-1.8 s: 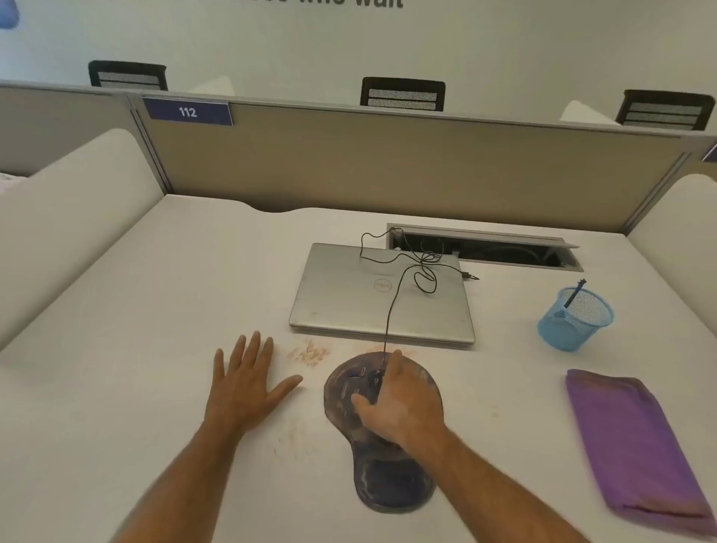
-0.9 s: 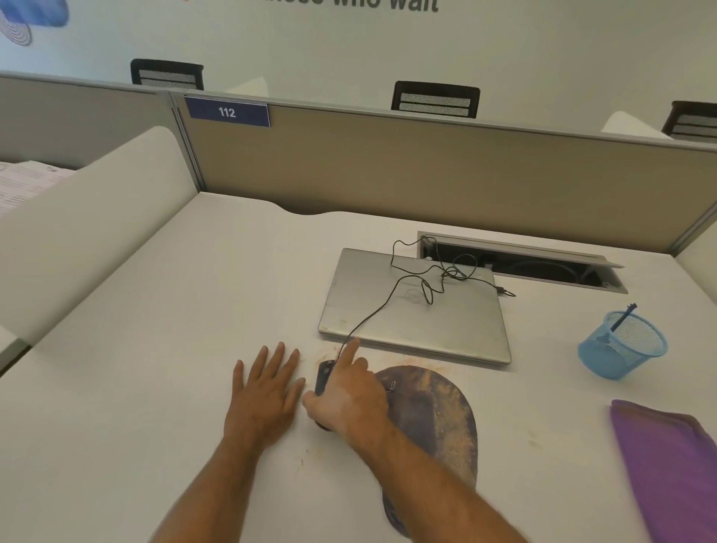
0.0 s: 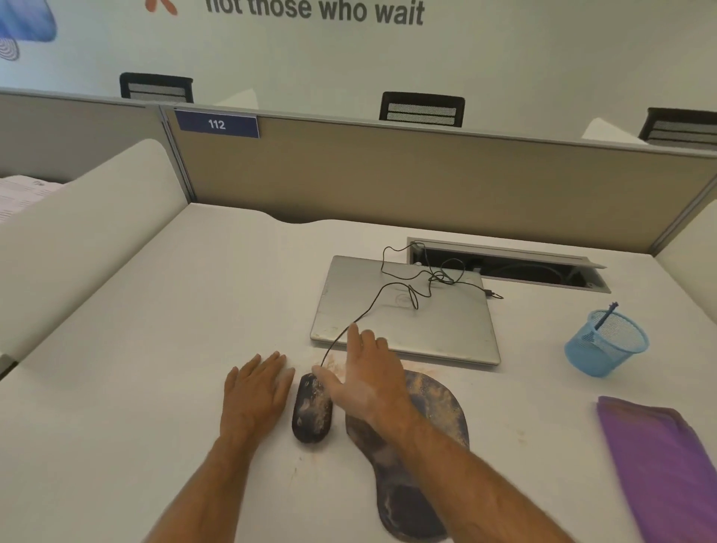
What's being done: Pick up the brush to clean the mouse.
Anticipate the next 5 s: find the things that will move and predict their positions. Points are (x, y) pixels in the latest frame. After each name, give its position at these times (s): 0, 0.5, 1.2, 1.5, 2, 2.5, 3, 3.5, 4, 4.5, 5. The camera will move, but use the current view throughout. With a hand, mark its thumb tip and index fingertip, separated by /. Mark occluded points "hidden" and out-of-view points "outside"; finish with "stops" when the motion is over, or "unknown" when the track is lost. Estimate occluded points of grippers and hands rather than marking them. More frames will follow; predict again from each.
small blue brush: (604, 319) (604, 319) (604, 319) (603, 323) (610, 325) (597, 291) (467, 316) (377, 350) (357, 359) (354, 367) (354, 369)
left hand: (286, 370)/(280, 353) (401, 343)/(370, 301) (518, 369)/(480, 319) (521, 374)/(479, 320) (519, 375)/(479, 322) (500, 372)/(457, 313) (390, 348)/(360, 303) (313, 427)/(305, 365) (311, 456)/(307, 365) (312, 450)/(308, 366) (312, 449)/(309, 366)
right hand: (315, 364)/(355, 320) (430, 358)/(467, 312) (613, 303)/(629, 293) (609, 300)/(611, 302) (624, 320)/(621, 319) (601, 289)/(601, 289) (466, 312)/(460, 314) (381, 343)/(372, 349) (359, 349)/(351, 357) (358, 354)/(349, 364) (355, 356)/(347, 365)

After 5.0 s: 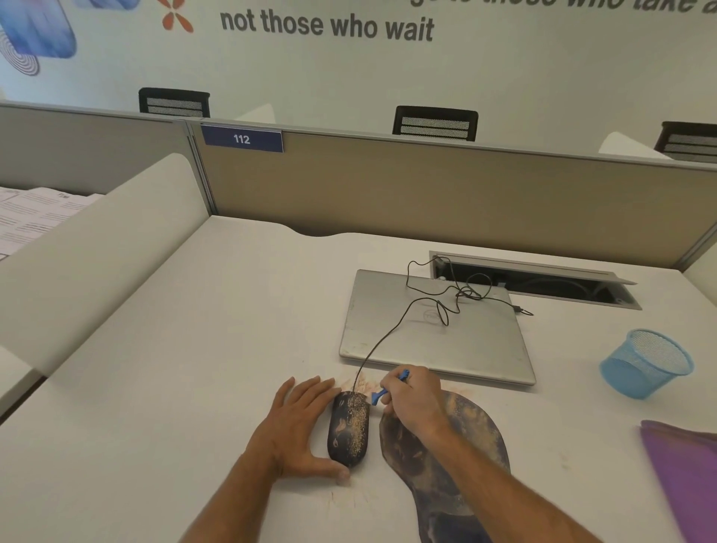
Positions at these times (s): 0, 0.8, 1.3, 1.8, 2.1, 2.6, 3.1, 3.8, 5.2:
small blue brush: (388, 389) (390, 397) (394, 404) (393, 414) (395, 419) (395, 425) (391, 445) (381, 382) (390, 403)
right hand: (390, 376)/(381, 386) (393, 384)/(383, 395) (395, 390)/(385, 400) (394, 402)/(384, 412) (397, 403)/(386, 414) (395, 413)/(386, 429) (391, 430)/(384, 447) (379, 370)/(374, 377) (388, 393)/(380, 407)

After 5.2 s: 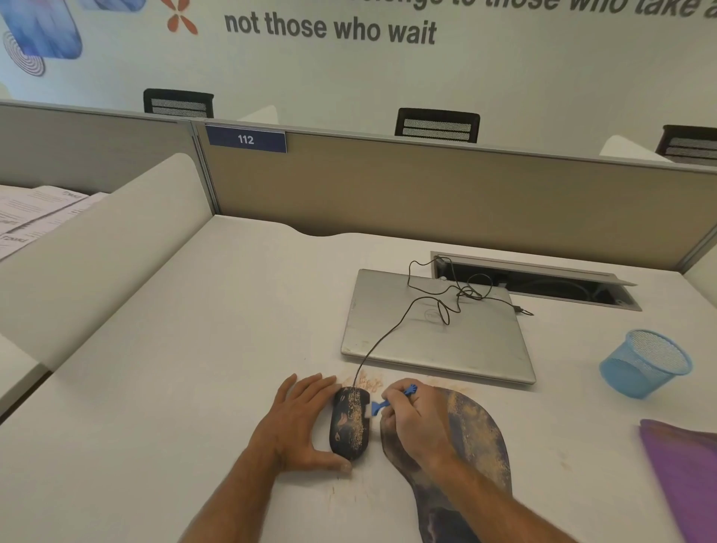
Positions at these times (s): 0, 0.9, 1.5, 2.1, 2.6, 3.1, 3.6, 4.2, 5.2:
small blue brush: (391, 400) (392, 430) (390, 376) (378, 378) (379, 395) (382, 414) (381, 443) (396, 395) (372, 382)
right hand: (389, 390)/(381, 404) (388, 425)/(384, 446) (387, 367)/(380, 374) (377, 368)/(371, 376) (380, 381)/(374, 398) (381, 406)/(376, 422) (380, 432)/(375, 450) (396, 387)/(388, 400) (372, 371)/(365, 384)

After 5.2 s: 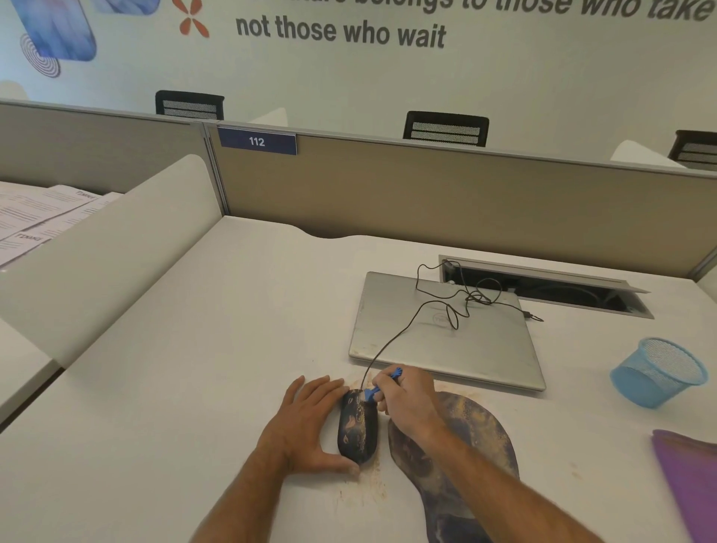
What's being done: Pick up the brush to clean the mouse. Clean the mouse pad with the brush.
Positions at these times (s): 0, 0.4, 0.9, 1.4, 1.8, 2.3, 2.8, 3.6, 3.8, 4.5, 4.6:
small blue brush: (381, 385) (380, 388) (378, 400) (379, 458) (383, 460) (368, 464) (389, 449) (383, 462) (396, 466) (504, 389) (498, 386)
left hand: (359, 468)/(348, 383) (359, 467)/(348, 384) (359, 467)/(348, 383) (360, 467)/(347, 384) (359, 467)/(348, 384) (359, 464)/(348, 383) (359, 468)/(348, 384) (360, 467)/(348, 384) (360, 469)/(348, 383) (446, 421)/(435, 376) (449, 418)/(439, 378)
right hand: (381, 375)/(374, 387) (378, 374)/(373, 392) (374, 385)/(372, 404) (372, 462)/(365, 452) (376, 471)/(368, 458) (375, 498)/(359, 485) (382, 453)/(371, 445) (380, 472)/(369, 463) (387, 472)/(375, 463) (502, 386)/(495, 388) (496, 382)/(489, 386)

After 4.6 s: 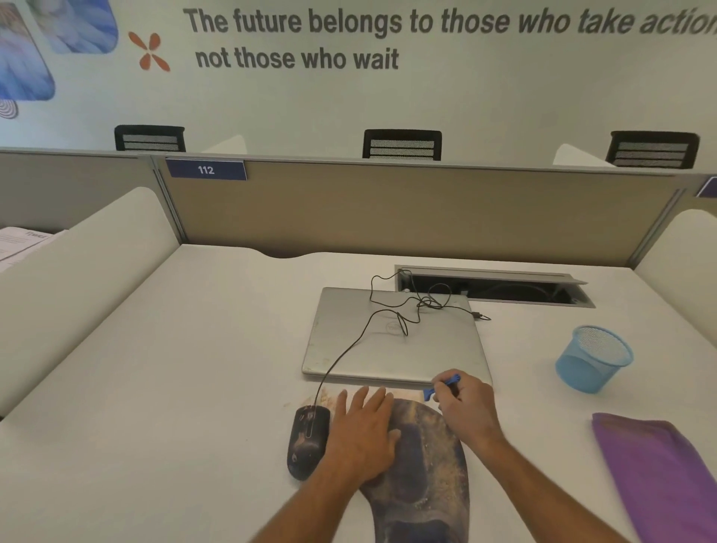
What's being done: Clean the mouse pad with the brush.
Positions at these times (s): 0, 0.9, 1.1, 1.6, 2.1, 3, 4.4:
small blue brush: (440, 386) (434, 390) (429, 393) (427, 393) (421, 394) (424, 400) (439, 387)
right hand: (439, 383)/(431, 387) (431, 382)/(427, 401) (428, 381)/(425, 401) (422, 383)/(420, 403) (416, 384)/(415, 403) (416, 394)/(416, 417) (434, 380)/(435, 399)

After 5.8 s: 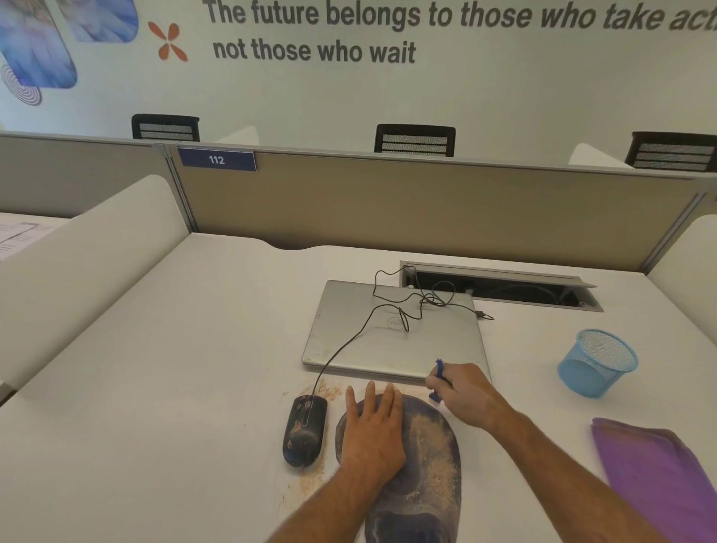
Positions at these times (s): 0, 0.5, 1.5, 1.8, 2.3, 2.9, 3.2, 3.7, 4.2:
small blue brush: (438, 382) (449, 395) (455, 397) (451, 393) (453, 397) (450, 390) (442, 399) (442, 390) (437, 391)
right hand: (431, 379)/(433, 395) (444, 392)/(446, 407) (446, 388)/(445, 404) (445, 386)/(444, 404) (445, 385)/(443, 403) (440, 387)/(441, 407) (436, 390)/(438, 412) (434, 386)/(435, 408) (430, 385)/(432, 405)

